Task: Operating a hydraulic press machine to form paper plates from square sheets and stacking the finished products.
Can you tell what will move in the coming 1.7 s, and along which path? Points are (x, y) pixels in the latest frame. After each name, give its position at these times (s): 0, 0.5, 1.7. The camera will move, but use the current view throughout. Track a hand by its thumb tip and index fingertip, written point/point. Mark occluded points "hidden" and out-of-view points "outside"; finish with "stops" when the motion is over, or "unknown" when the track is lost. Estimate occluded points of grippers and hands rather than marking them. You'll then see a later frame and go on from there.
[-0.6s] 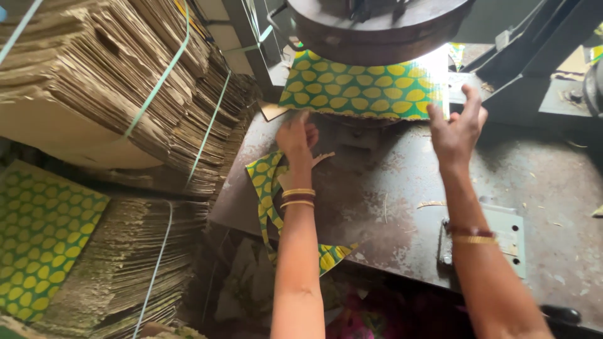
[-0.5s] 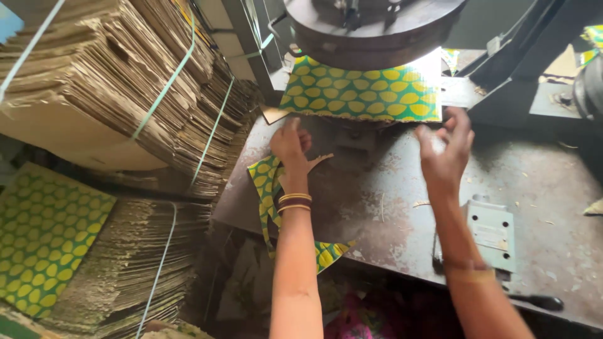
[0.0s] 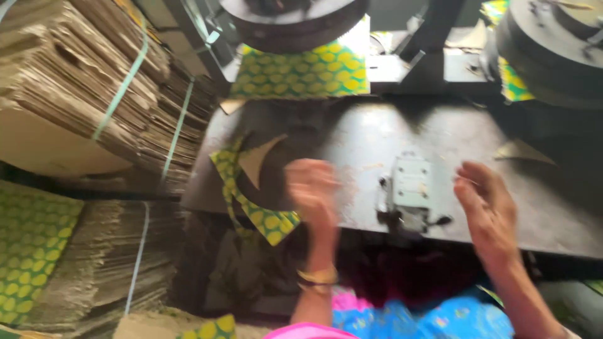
black press control lever: (440, 221) hidden (452, 258)
left hand: (318, 168)/(324, 172) (464, 181)/(466, 193) (492, 269)/(477, 261)
right hand: (469, 184)/(472, 165) (550, 252)/(525, 243) (484, 295)/(479, 290)

